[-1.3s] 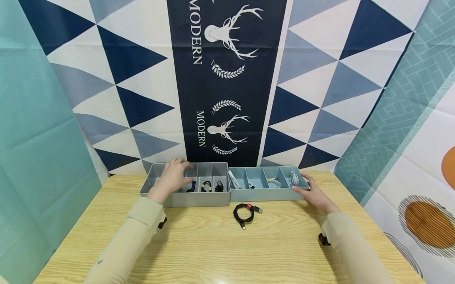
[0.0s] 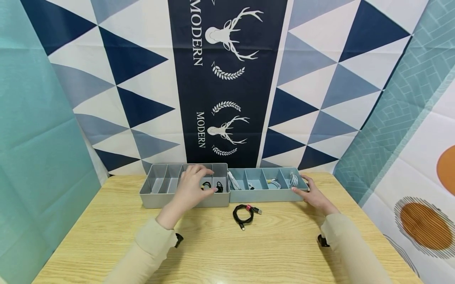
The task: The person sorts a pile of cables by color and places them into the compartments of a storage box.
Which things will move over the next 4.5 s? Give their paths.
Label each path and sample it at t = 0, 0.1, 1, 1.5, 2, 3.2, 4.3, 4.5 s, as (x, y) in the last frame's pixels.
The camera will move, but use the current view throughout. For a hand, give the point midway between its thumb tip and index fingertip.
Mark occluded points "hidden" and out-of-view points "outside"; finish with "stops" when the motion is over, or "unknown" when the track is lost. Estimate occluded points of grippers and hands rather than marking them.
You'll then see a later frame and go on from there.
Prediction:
coiled black cable with red tie: (245, 215) (245, 215) (245, 215) (245, 215) (245, 215) (245, 216) (236, 216) (234, 215)
left hand: (222, 182) (225, 183) (240, 200) (246, 206) (248, 212) (250, 219) (243, 218) (241, 217)

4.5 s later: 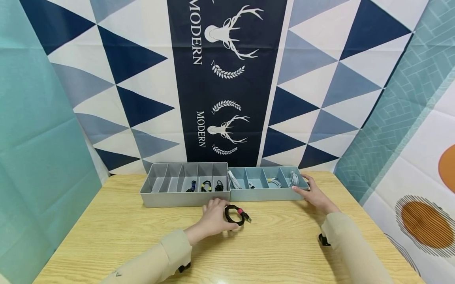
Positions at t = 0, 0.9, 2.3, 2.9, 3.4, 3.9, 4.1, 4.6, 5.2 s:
coiled black cable with red tie: (235, 215) (225, 210) (202, 181) (188, 170) (177, 164) (168, 163) (165, 166) (163, 171) (167, 177)
left hand: (241, 216) (232, 210) (210, 180) (195, 169) (183, 163) (174, 163) (170, 165) (168, 171) (173, 175)

